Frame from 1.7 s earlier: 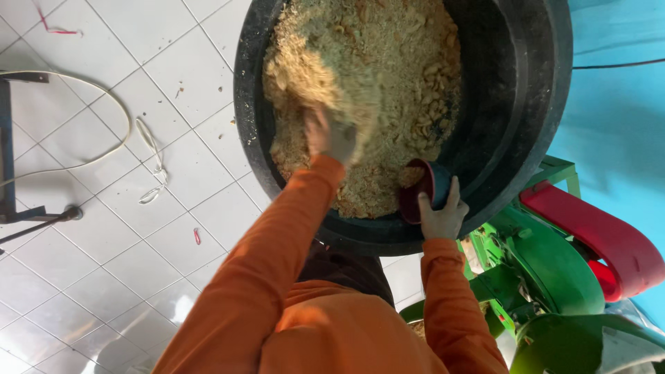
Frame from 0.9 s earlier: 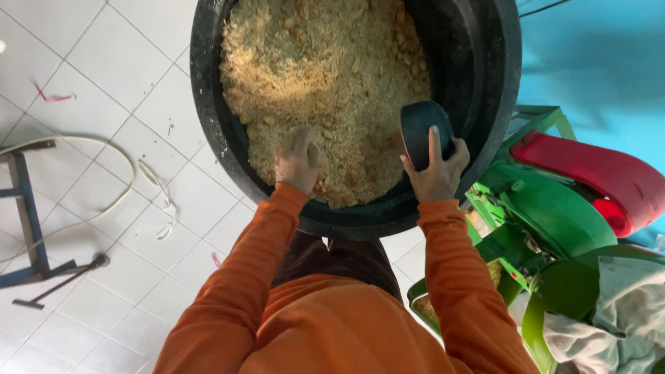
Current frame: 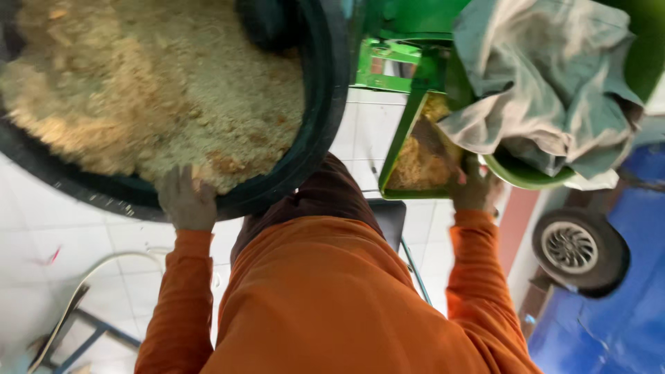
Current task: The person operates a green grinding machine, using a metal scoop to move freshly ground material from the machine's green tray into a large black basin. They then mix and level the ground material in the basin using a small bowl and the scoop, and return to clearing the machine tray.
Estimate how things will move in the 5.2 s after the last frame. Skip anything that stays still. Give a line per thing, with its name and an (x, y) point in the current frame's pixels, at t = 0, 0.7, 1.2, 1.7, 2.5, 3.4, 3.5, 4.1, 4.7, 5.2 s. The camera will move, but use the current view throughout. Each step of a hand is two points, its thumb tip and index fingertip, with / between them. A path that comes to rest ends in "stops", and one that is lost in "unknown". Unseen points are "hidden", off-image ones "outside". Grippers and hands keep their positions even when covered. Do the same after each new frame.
long brown spatula scoop: (445, 154) (393, 161) (270, 180) (268, 161) (252, 169) (284, 151) (231, 171) (235, 164) (240, 157) (234, 136)
left hand: (206, 182)/(191, 167) (206, 182)/(184, 171) (264, 177)/(280, 188) (274, 143)/(281, 144) (294, 157)/(288, 150) (283, 133)/(299, 126) (265, 153)/(267, 156) (258, 99)/(261, 99) (270, 139)/(276, 142) (223, 133)/(223, 135)
right hand: (454, 168)/(469, 152) (423, 183)/(417, 171) (312, 189)/(289, 171) (281, 164)/(283, 160) (288, 176)/(283, 167) (299, 163)/(283, 151) (255, 173)/(251, 166) (243, 125)/(241, 114) (269, 160)/(255, 149) (202, 156)/(194, 141)

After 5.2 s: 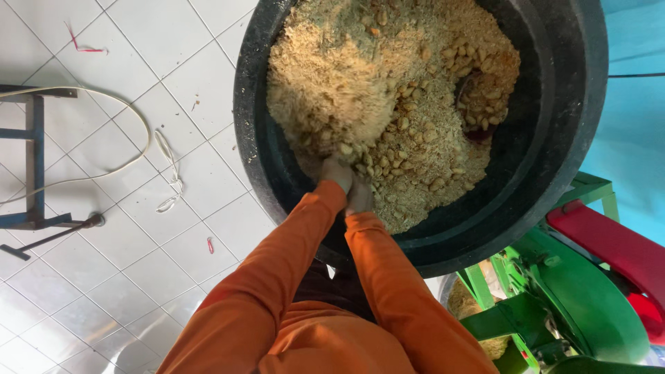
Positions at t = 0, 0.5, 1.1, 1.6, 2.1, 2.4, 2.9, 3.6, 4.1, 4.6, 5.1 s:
long brown spatula scoop: (369, 191) (393, 180) hidden hidden hidden hidden (414, 182) (398, 177) (387, 174) (404, 111) outside
left hand: (352, 169)/(349, 168) (410, 207)/(406, 214) (326, 133)/(322, 137) (394, 153)/(384, 157) (358, 185)/(349, 180) (339, 115)/(332, 113) (406, 182)/(407, 179) (321, 167)/(315, 139) (320, 159)/(315, 135) (312, 133)/(305, 114) (307, 135)/(301, 117)
right hand: (331, 174)/(339, 158) (408, 228)/(410, 207) (317, 142)/(320, 130) (377, 161)/(383, 141) (341, 195)/(343, 178) (338, 112)/(331, 98) (406, 197)/(414, 179) (382, 178)/(388, 168) (400, 195)/(386, 166) (436, 112)/(446, 106) outside

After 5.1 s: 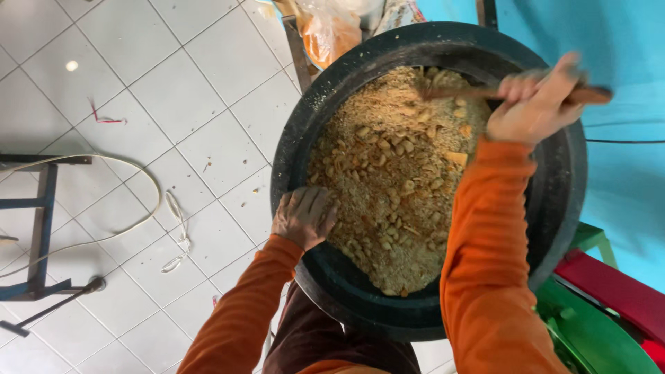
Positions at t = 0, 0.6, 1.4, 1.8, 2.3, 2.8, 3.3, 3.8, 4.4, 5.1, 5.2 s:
small dark bowl with red interior: hidden hidden hidden hidden hidden hidden hidden hidden (478, 185) (450, 153) (419, 170)
long brown spatula scoop: (509, 93) (359, 168) (372, 104) (430, 210) (436, 120) (560, 198) (478, 129) (374, 234) (298, 224) stops
left hand: (332, 208)/(327, 194) (323, 202)/(322, 186) (323, 202)/(320, 183) (324, 205)/(320, 185) (322, 204)/(319, 187) (322, 202)/(320, 186) (322, 200)/(320, 184) (367, 243)/(376, 221) (317, 213)/(308, 208) (310, 206)/(310, 197) (309, 204)/(310, 194)
right hand: (552, 62)/(532, 86) (339, 175)/(354, 189) (370, 87)/(372, 94) (428, 198)/(434, 209) (450, 106)/(448, 119) (576, 178)/(560, 196) (483, 115)/(475, 124) (351, 303)/(361, 252) (481, 174)/(478, 182) (446, 165)/(483, 142) (412, 189)/(436, 162)

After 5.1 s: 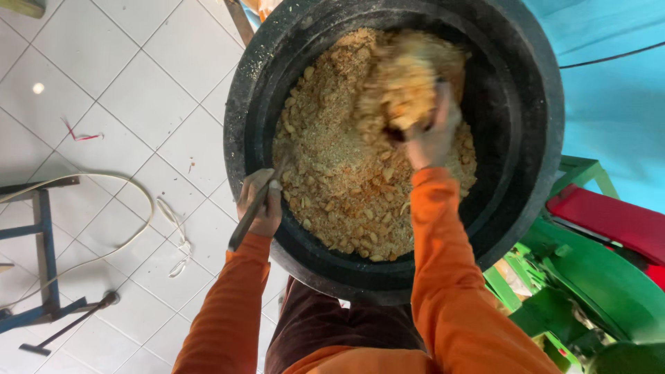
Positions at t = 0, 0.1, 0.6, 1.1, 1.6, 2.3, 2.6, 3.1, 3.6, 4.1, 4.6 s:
small dark bowl with red interior: (414, 106) (380, 128) (467, 102) (382, 99) (472, 98) (364, 154) (462, 95) (348, 61) (386, 165) (326, 98) (418, 131)
right hand: (412, 119)/(444, 87) (379, 150)/(394, 117) (459, 107)/(502, 109) (370, 132)/(378, 87) (453, 111)/(499, 91) (371, 180)/(368, 145) (428, 103)/(486, 90) (336, 89)/(350, 37) (386, 197)/(355, 164) (344, 119)/(313, 124) (424, 157)/(417, 113)

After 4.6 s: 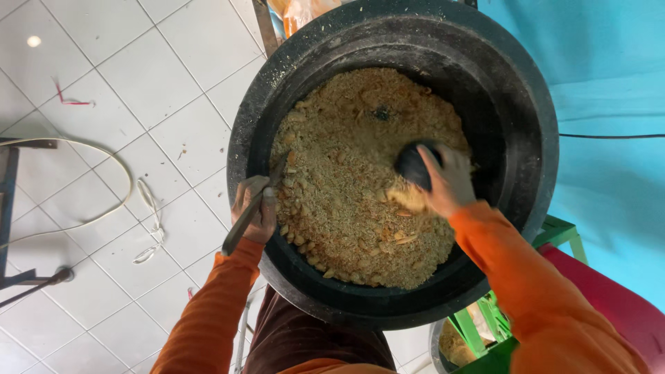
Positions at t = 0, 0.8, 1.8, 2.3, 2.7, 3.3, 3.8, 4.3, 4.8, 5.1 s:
small dark bowl with red interior: (420, 165) (335, 115) (341, 132) (364, 161) (410, 200) (432, 350) outside outside outside outside
long brown spatula scoop: (255, 205) (261, 207) (263, 205) (258, 193) (279, 248) (292, 277) (338, 296) (326, 300) (316, 286) (302, 282)
left hand: (267, 189)/(266, 180) (272, 192)/(270, 183) (275, 191)/(273, 185) (270, 181)/(273, 173) (299, 235)/(303, 220) (311, 277)/(318, 257) (357, 303)/(364, 281) (345, 307)/(355, 288) (335, 295)/(346, 277) (322, 288)/(336, 269)
right hand: (421, 191)/(422, 148) (335, 147)/(334, 96) (349, 158)/(337, 116) (382, 156)/(382, 145) (446, 215)/(435, 195) outside/(460, 356) outside outside outside outside

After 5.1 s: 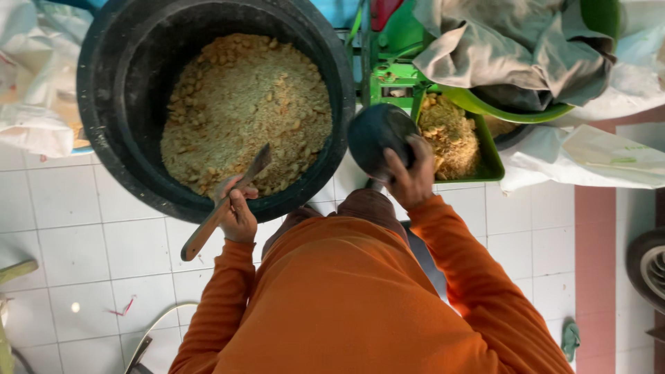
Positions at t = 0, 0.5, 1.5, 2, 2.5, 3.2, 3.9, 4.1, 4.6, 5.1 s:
small dark bowl with red interior: (382, 140) (291, 149) stops
long brown spatula scoop: (226, 204) (275, 176) (550, 165) (512, 137) (508, 145) (523, 137) (515, 143) (520, 140) (534, 151) (528, 145)
left hand: (236, 192)/(239, 178) (275, 201)/(272, 181) (417, 166)/(416, 153) (398, 177)/(393, 165) (438, 173)/(437, 159) (421, 161)/(432, 143) (418, 151)/(417, 134) (420, 128)/(417, 119) (410, 93)/(415, 88) (414, 79)/(409, 82)
right hand: (379, 168)/(388, 151) (307, 228)/(294, 178) (561, 171)/(572, 172) (528, 147)/(550, 145) (516, 147)/(538, 152) (536, 146)/(557, 144) (528, 160)/(526, 148) (534, 145)/(530, 142) (556, 160)/(559, 158) (546, 151)/(558, 149)

